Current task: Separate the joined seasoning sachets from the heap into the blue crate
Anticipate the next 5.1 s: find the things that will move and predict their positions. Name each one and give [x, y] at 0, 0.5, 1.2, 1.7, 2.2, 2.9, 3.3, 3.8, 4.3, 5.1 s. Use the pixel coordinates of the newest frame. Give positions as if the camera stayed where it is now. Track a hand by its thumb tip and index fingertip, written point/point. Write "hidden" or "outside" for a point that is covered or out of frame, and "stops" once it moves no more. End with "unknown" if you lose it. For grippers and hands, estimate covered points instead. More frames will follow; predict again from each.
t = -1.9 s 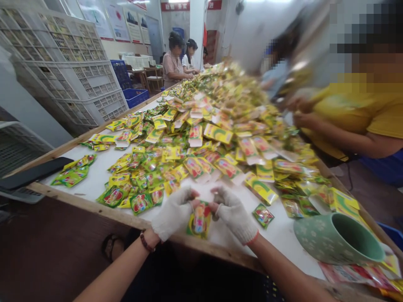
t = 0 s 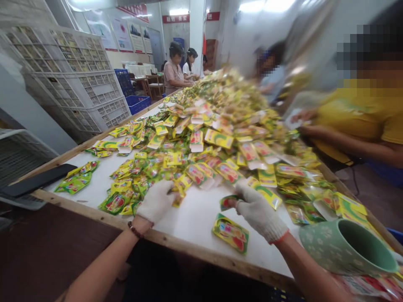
yellow-green watermelon-print carton: [196, 174] [196, 174] [203, 177] [200, 197] [204, 198] [204, 196] [198, 208] [196, 223] [198, 224] [201, 223]
small green sachet: [229, 202] [207, 195] [225, 179] [219, 190] [215, 191] hidden hidden hidden hidden hidden
left hand: [177, 192]/[174, 195] [209, 195]/[207, 193] [202, 184]/[206, 170] [201, 201]/[201, 188] [202, 203]/[204, 186] [203, 197]/[206, 187] [199, 204]/[189, 190] [195, 203]/[192, 200] [194, 200]/[192, 206] [193, 209]/[200, 202]
right hand: [231, 201]/[234, 201] [208, 190]/[214, 192] [226, 176]/[226, 179] [217, 187]/[218, 191] [217, 192]/[216, 196] [208, 198]/[210, 202] [206, 198]/[206, 195] [202, 205]/[199, 206] [202, 205]/[201, 208] [205, 204]/[209, 215]

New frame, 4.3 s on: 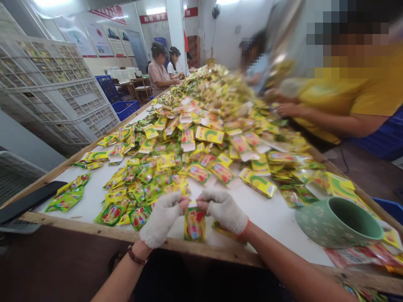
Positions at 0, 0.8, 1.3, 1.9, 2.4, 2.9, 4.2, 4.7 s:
yellow-green watermelon-print carton: [198, 173] [198, 173] [198, 173] [198, 173] [198, 173] [197, 170] [200, 185] [200, 186]
small yellow sachet: hidden hidden [181, 189] [199, 186] [200, 189] [211, 176] [207, 177] hidden
left hand: [190, 200]/[189, 207] [191, 209]/[197, 202] [171, 191]/[177, 190] [179, 187]/[178, 188] [202, 192]/[200, 191] [201, 178]/[204, 170] [200, 189]/[201, 177] [202, 178]/[199, 177]
right hand: [198, 204]/[198, 207] [201, 203]/[206, 213] [197, 193]/[195, 192] [199, 189]/[192, 183] [203, 195]/[203, 196] [207, 178]/[204, 174] [210, 184]/[203, 182] [211, 173]/[210, 171]

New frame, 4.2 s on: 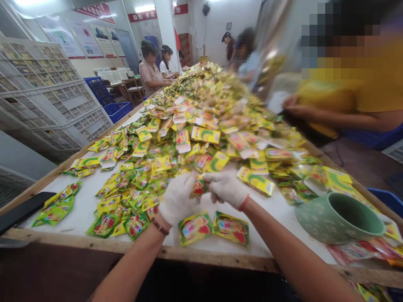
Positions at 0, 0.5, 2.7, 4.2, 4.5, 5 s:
yellow-green watermelon-print carton: [198, 188] [197, 189] [205, 205] stops
small yellow-green sachet bunch: hidden hidden hidden [195, 184] [198, 182] [220, 163]
left hand: [197, 192]/[198, 179] [199, 181]/[196, 180] [184, 173]/[183, 173] unknown
right hand: [207, 186]/[200, 184] [208, 174]/[207, 172] [206, 185]/[210, 191] [198, 185]/[200, 181] [199, 180]/[200, 174] [221, 162]/[221, 155]

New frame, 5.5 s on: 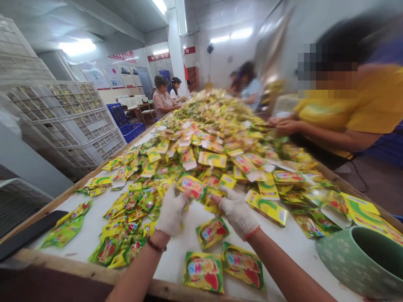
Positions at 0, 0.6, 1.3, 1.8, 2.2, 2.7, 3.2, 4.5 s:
yellow-green watermelon-print carton: [192, 187] [196, 211] [200, 212] [200, 209] [200, 208] [201, 205] [198, 210] [199, 222]
small yellow-green sachet bunch: [214, 200] [216, 210] [211, 209] hidden hidden hidden hidden hidden
left hand: [192, 191]/[187, 183] [199, 218]/[196, 202] [198, 219]/[198, 208] [199, 214]/[197, 200] [205, 211]/[201, 205] [201, 206]/[195, 194] [199, 209]/[197, 193] [206, 218]/[205, 214]
right hand: [209, 195]/[211, 188] [211, 207]/[212, 203] [212, 209]/[208, 207] [208, 209]/[206, 206] [207, 210]/[211, 212] [208, 199]/[215, 190] [208, 200]/[211, 202] [202, 212]/[194, 195]

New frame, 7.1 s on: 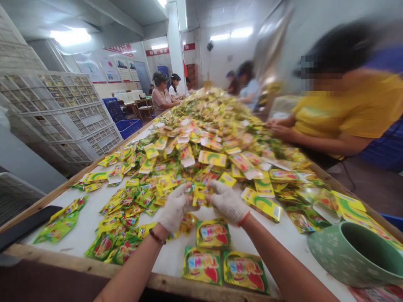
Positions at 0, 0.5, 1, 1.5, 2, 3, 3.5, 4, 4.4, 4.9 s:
yellow-green watermelon-print carton: hidden hidden hidden [205, 178] [195, 195] [199, 203] [201, 204] [203, 203] [202, 197] [201, 199]
small yellow-green sachet bunch: [200, 195] [197, 197] [205, 197] [226, 179] [214, 186] [217, 201] [217, 203] [214, 202] hidden hidden
left hand: [195, 197]/[192, 185] [194, 193]/[193, 194] [202, 190]/[199, 191] [197, 174]/[200, 169] [197, 201]/[195, 186] [197, 209]/[202, 191] [195, 209]/[202, 193] [198, 208]/[203, 193] [197, 204]/[197, 191] [205, 196]/[203, 195]
right hand: [205, 197]/[203, 189] [208, 196]/[200, 195] [203, 192]/[203, 185] [225, 179]/[224, 172] [214, 181]/[214, 178] [212, 194]/[207, 187] [215, 202]/[209, 197] [217, 204]/[211, 204] [209, 196]/[206, 194] [206, 194]/[204, 195]

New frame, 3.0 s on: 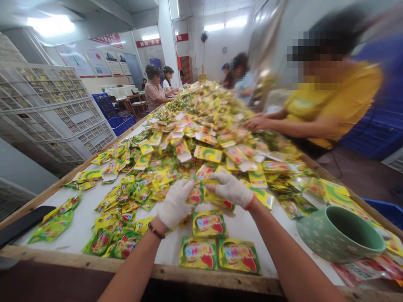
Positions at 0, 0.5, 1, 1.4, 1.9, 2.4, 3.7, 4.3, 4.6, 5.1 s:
left hand: [193, 202]/[197, 184] [191, 202]/[197, 186] [194, 201]/[199, 186] [192, 196]/[193, 184] [200, 189]/[198, 187] [194, 188]/[188, 177] [204, 201]/[203, 191] [202, 204]/[202, 195] [201, 204]/[202, 192] [196, 196]/[195, 188]
right hand: [206, 186]/[202, 180] [209, 194]/[204, 189] [212, 196]/[206, 196] [204, 189]/[201, 187] [200, 186]/[199, 187] [197, 188]/[199, 181] [199, 192]/[191, 183] [200, 184]/[194, 187] [200, 191]/[191, 184] [198, 189]/[193, 184]

